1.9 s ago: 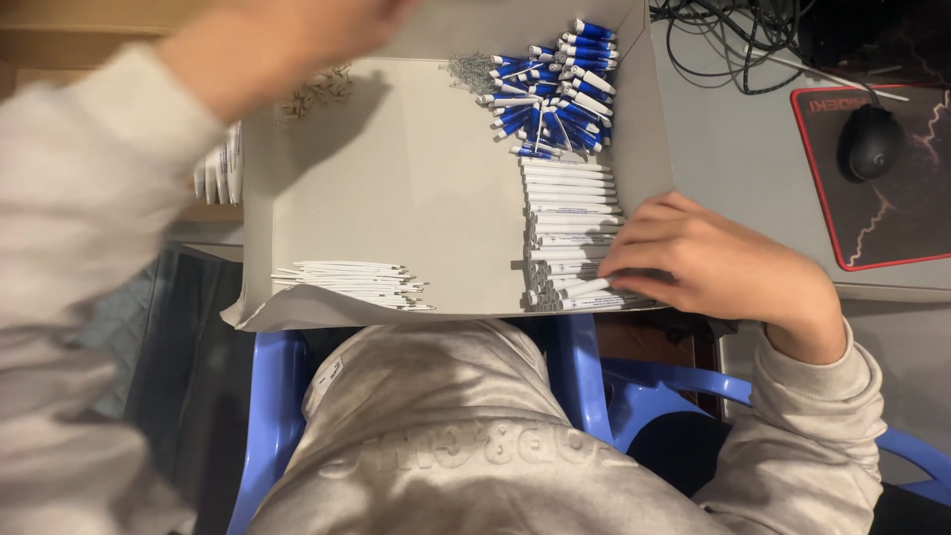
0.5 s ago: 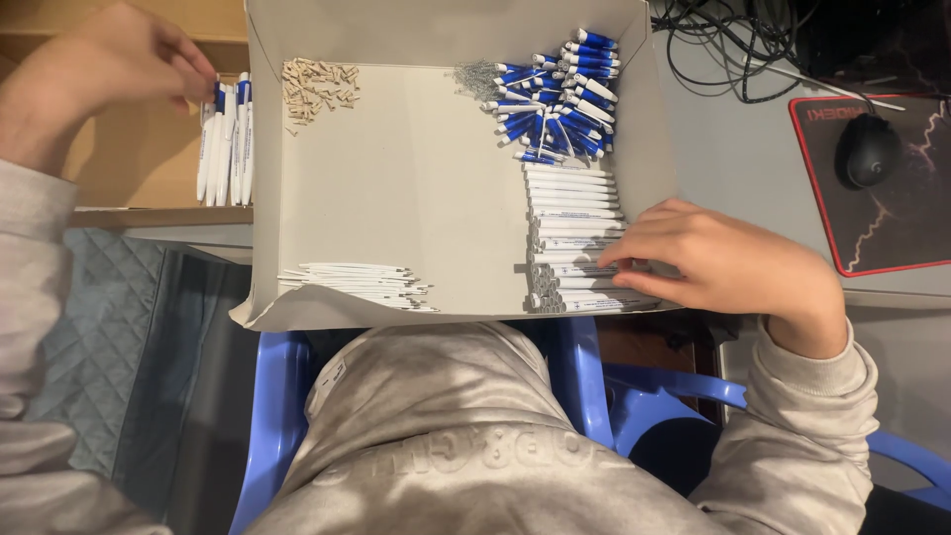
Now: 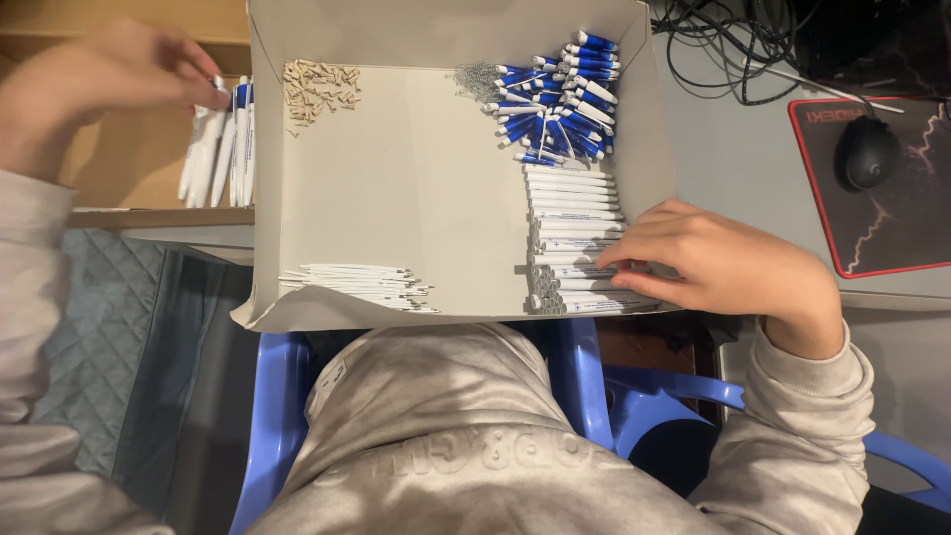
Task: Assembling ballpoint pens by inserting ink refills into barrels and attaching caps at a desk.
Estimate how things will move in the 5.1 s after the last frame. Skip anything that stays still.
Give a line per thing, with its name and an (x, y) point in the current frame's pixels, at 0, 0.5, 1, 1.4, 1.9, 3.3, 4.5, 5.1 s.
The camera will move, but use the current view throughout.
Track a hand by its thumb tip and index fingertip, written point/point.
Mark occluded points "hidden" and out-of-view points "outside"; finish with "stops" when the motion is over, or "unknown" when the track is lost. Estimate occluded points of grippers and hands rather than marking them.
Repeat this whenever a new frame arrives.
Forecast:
white ballpoint pen: (205, 144) (278, 43) (474, 191) (505, 196) (502, 206) (497, 207) stops
left hand: (224, 103)/(217, 87) (114, 19)/(112, 11) (448, 195)/(430, 177) (420, 212)/(424, 192) (428, 223)/(439, 207) (432, 211)/(447, 204) (427, 224)/(444, 198) (422, 213)/(440, 200)
right hand: (615, 287)/(595, 269) (608, 237)/(589, 210) (529, 214)/(513, 199) (561, 201)/(546, 193) (558, 202)/(529, 201) (555, 200)/(563, 234) stops

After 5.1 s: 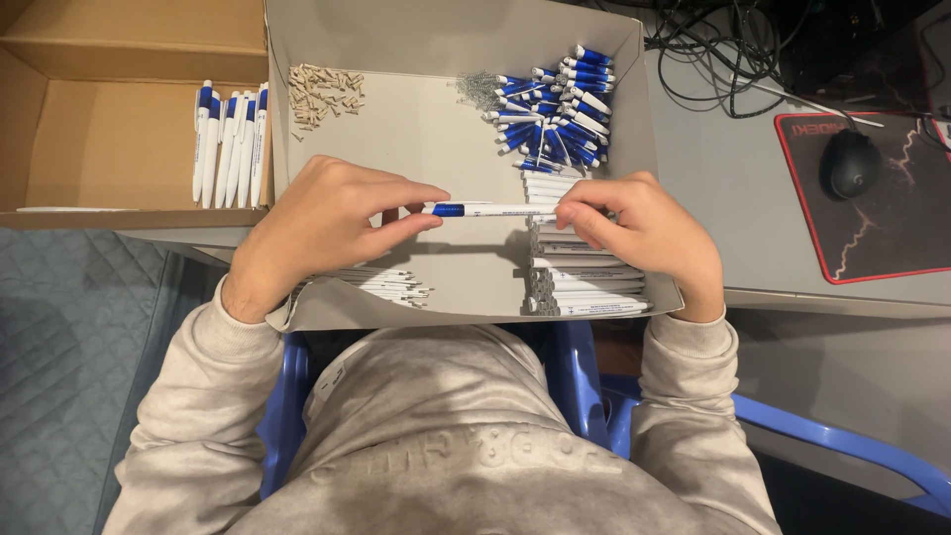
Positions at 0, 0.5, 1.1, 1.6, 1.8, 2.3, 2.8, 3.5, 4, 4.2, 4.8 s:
white ballpoint pen: (498, 210) (484, 210) (485, 228) (486, 224) stops
left hand: (429, 216)/(447, 203) (414, 206)/(429, 192) (403, 234)/(417, 236) (407, 228)/(427, 226) (405, 228)/(425, 214) (408, 224)/(440, 207) (413, 227)/(434, 213) (416, 233)/(430, 220) (401, 214)/(425, 202) (400, 212)/(426, 203) (400, 214)/(426, 211)
right hand: (563, 203)/(564, 233) (564, 214)/(553, 226) (561, 225)/(553, 230) stops

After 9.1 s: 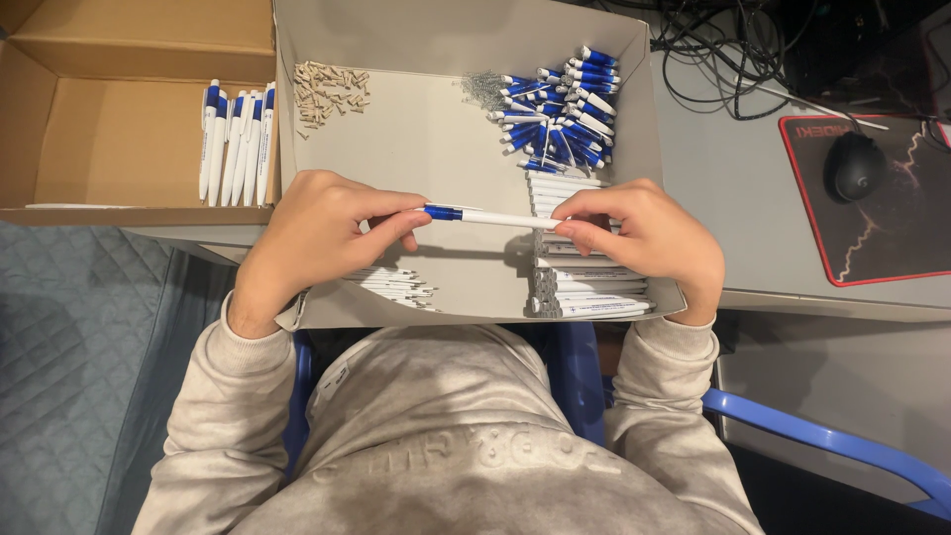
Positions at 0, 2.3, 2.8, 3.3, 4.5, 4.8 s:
white ballpoint pen: (495, 217) (521, 227) (520, 231) (518, 227) (531, 214) (532, 214)
right hand: (565, 225)/(552, 233) (570, 227)/(559, 228) (566, 228)/(562, 232) (566, 225)/(559, 226) (521, 220)/(502, 196) (523, 223)/(507, 210)

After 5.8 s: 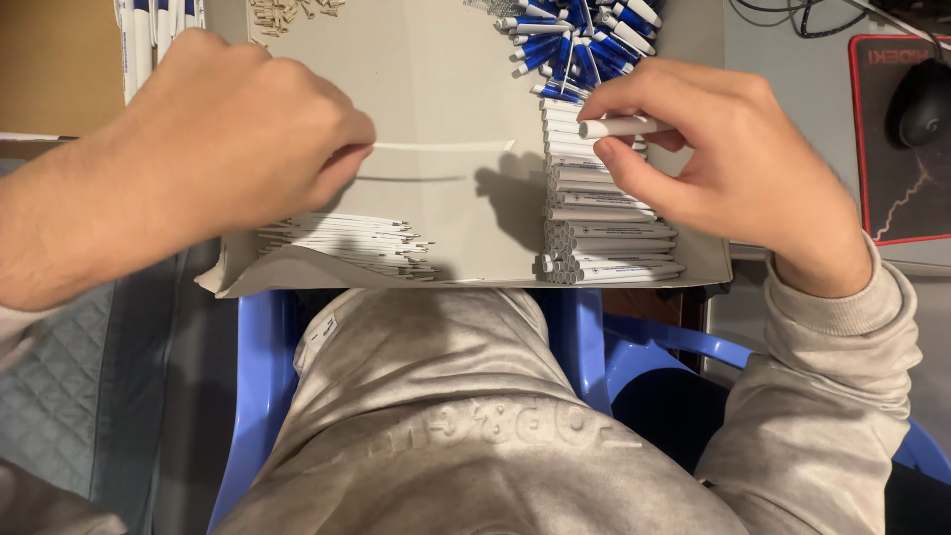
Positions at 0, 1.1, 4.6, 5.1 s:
white ballpoint pen: (636, 126) (627, 142) (628, 225) hidden
white ballpoint pen with blue cap: (128, 52) (128, 52) (128, 52) (83, 33)
thin white ink refill: (438, 147) (388, 205) hidden hidden
left hand: (339, 138)/(299, 166) (365, 165)/(368, 181) unknown
right hand: (607, 138)/(590, 126) (598, 152)/(590, 140) (620, 246)/(601, 223) (622, 243)/(606, 222)

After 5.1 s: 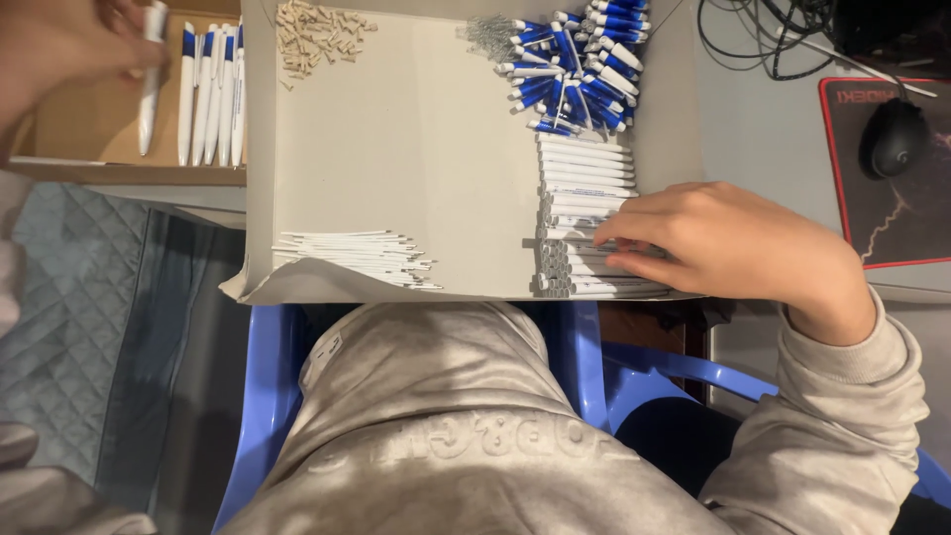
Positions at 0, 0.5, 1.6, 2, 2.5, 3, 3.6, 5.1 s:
white ballpoint pen with blue cap: (150, 80) hidden (512, 207) (509, 209) (509, 197) (506, 200) (503, 200) (514, 191)
left hand: (159, 60)/(138, 45) outside/(256, 51) (410, 214)/(420, 175) (435, 215)/(441, 201) (424, 191)/(442, 190) (429, 201)/(456, 188) (426, 202)/(454, 206) (410, 176)/(423, 185)
right hand: (615, 264)/(600, 245) (593, 210)/(584, 183) (583, 204)/(564, 210) (582, 202)/(564, 208) (577, 212)/(552, 196) (583, 194)/(564, 215) (578, 198)/(573, 222) (581, 198)/(572, 213)

